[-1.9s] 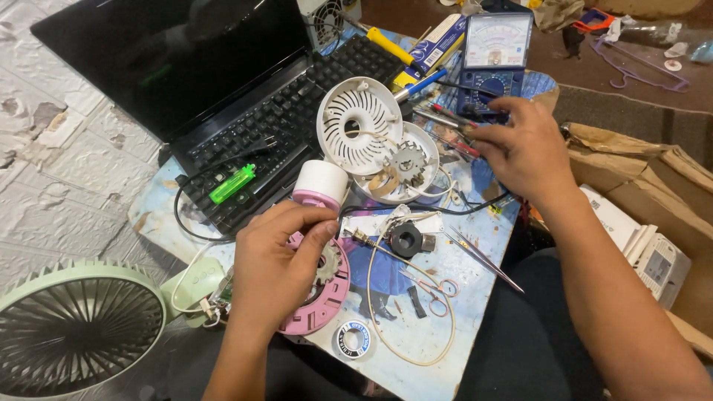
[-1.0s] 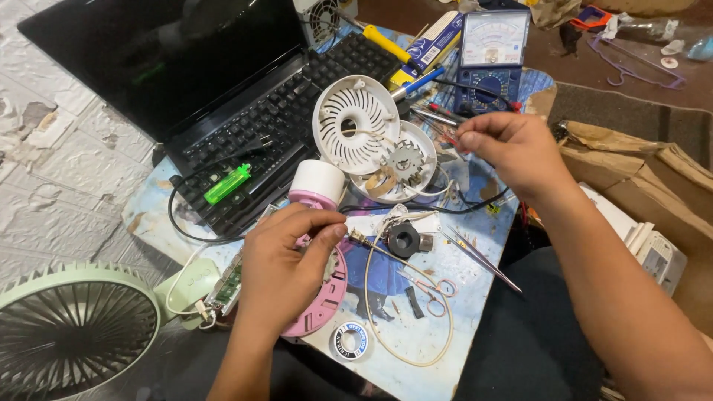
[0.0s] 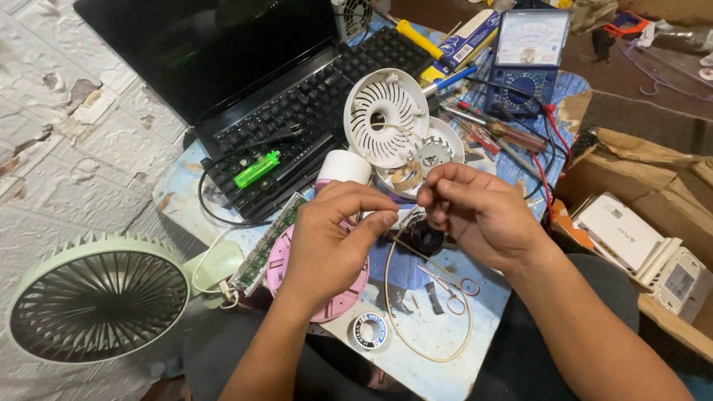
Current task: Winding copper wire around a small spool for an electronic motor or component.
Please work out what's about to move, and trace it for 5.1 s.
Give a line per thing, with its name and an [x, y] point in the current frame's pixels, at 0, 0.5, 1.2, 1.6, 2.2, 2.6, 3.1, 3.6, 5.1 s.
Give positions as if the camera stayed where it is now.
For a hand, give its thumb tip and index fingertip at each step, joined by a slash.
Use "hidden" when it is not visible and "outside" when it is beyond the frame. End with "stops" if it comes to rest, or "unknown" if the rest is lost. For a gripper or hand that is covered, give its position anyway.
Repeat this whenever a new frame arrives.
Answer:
thin copper wire: [409, 206] [414, 208] [416, 209] [443, 185] [410, 187] [400, 187] [425, 175] [406, 209] [440, 182]
left hand: [394, 214]/[398, 211] [390, 215]/[393, 213] [386, 217]/[390, 217] [380, 220]/[384, 220] [370, 223]/[379, 221] [373, 223]/[380, 223] [369, 220]/[373, 220] [355, 211]/[359, 208] [354, 207]/[357, 199]
right hand: [443, 182]/[430, 177] [492, 164]/[447, 163] [514, 156]/[466, 164] [548, 148]/[533, 136] [453, 162]/[448, 157] [426, 154]/[433, 153] [492, 116]/[482, 124] [455, 206]/[450, 203] [536, 153]/[527, 157]

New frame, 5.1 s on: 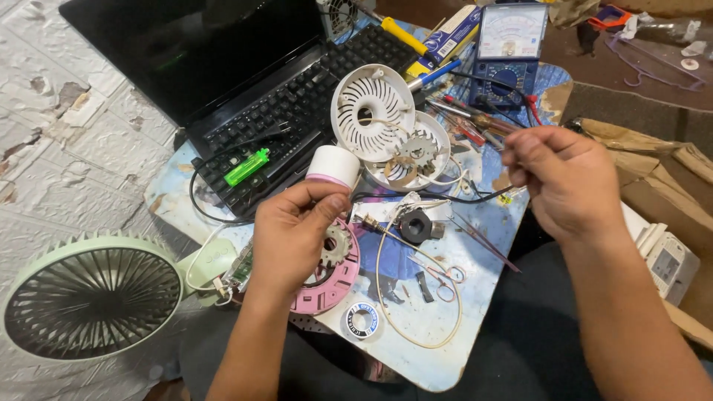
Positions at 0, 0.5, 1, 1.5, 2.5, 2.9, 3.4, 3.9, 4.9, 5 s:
thin copper wire: [427, 173] [446, 176] [412, 200] [409, 201] [444, 188] [495, 174] [425, 182] [380, 198] [469, 219] [475, 220]
left hand: [344, 199]/[347, 191] [345, 198]/[349, 193] [343, 202]/[348, 199] [342, 205]/[349, 200] [347, 205]/[351, 199] [346, 207]/[350, 200] [358, 205]/[361, 198] [358, 203]/[362, 193] [420, 265]/[397, 267] [425, 261]/[394, 263]
right hand: [519, 142]/[510, 146] [553, 154]/[549, 151] [474, 199]/[471, 194] [470, 197]/[472, 196] [558, 178]/[555, 174] [661, 169]/[646, 139] [498, 166]/[487, 160] [411, 200]/[399, 193] [532, 179]/[529, 174] [543, 182]/[538, 178]

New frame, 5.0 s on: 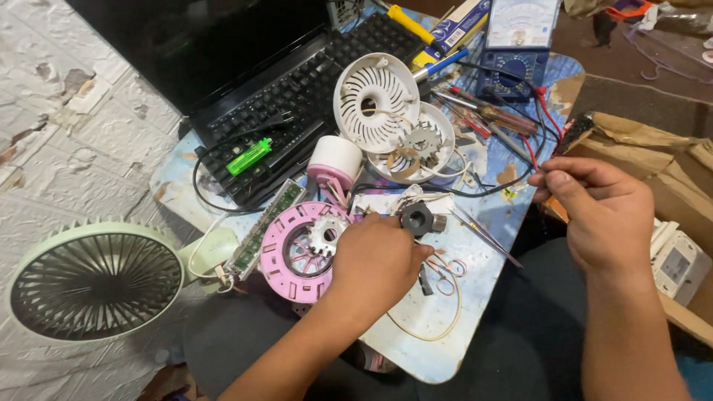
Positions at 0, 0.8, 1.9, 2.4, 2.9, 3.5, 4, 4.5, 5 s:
thin copper wire: [481, 209] hidden hidden hidden hidden hidden hidden [462, 195] [444, 183]
left hand: [429, 250]/[398, 252] [401, 244]/[392, 260] [407, 242]/[403, 252] [400, 235]/[401, 244] [392, 229]/[406, 222] [412, 258]/[398, 257] [435, 241]/[416, 250] [390, 250]/[400, 247] [387, 205]/[385, 212]
right hand: [553, 172]/[548, 168] [630, 213]/[628, 210] [568, 322]/[586, 329] [554, 333]/[562, 323] [548, 322]/[551, 308] [551, 314]/[550, 303] [549, 254]/[541, 240] [511, 172]/[504, 175] [500, 157]/[495, 160]

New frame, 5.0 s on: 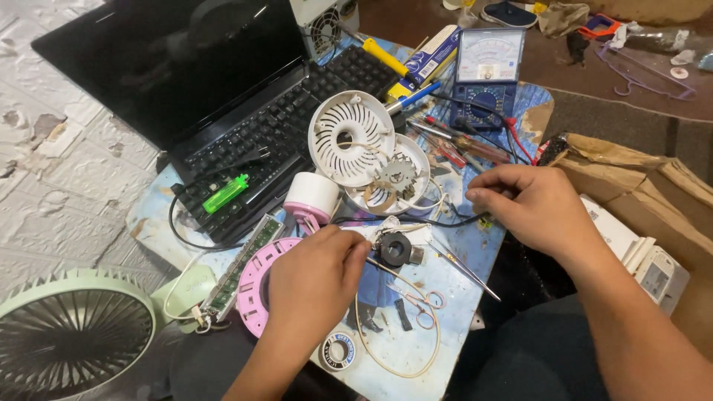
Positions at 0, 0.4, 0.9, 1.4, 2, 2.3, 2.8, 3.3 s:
white slotted fan housing with pink-rimmed base: [351, 137] [351, 137] [352, 141] [358, 101] [314, 130] stops
thin copper wire: [420, 219] [405, 221] hidden hidden hidden hidden hidden hidden
left hand: [364, 245]/[363, 250] [360, 263]/[363, 262] [369, 278]/[374, 281] [363, 279]/[368, 281] [362, 279]/[370, 285] [364, 280]/[369, 288] [365, 283]/[367, 295] [363, 280]/[365, 287]
right hand: [474, 193]/[469, 194] [448, 181]/[443, 179] [363, 113]/[358, 82] [370, 60]/[368, 66] [330, 91]/[324, 83] [445, 24]/[431, 20] [532, 61]/[534, 54] [552, 60]/[547, 59]

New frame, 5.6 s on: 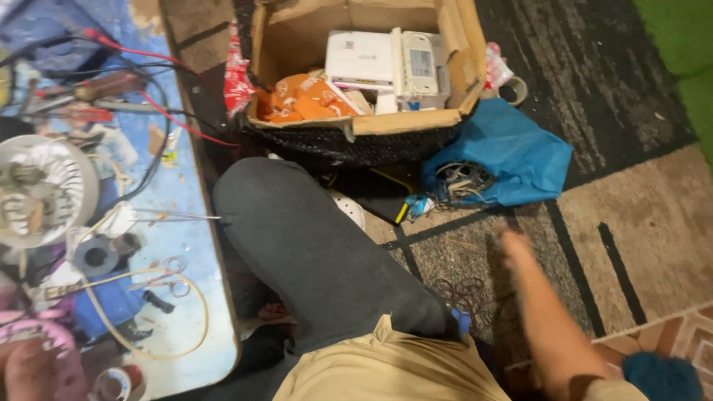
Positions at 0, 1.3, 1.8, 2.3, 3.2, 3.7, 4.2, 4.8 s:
right hand: [495, 219]/[503, 226] [328, 200]/[325, 191] [318, 289]/[313, 260] [322, 277]/[319, 271] [385, 266]/[384, 230] [330, 341]/[323, 319] outside outside

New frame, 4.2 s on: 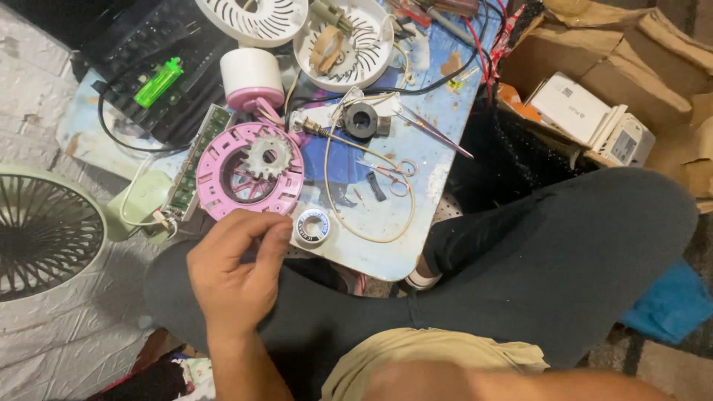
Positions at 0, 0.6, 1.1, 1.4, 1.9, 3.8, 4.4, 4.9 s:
thin copper wire: hidden hidden hidden [350, 211] [310, 183] hidden hidden hidden
left hand: [283, 222]/[285, 224] [255, 242]/[263, 239] [266, 219]/[273, 217] [305, 193]/[312, 194] [308, 191]/[302, 189] [129, 338]/[143, 333] [159, 365]/[168, 362] [171, 362]/[184, 342]
right hand: outside [394, 349]/[384, 348] [377, 358]/[363, 354] [392, 240]/[381, 232] [311, 174]/[313, 179] unknown

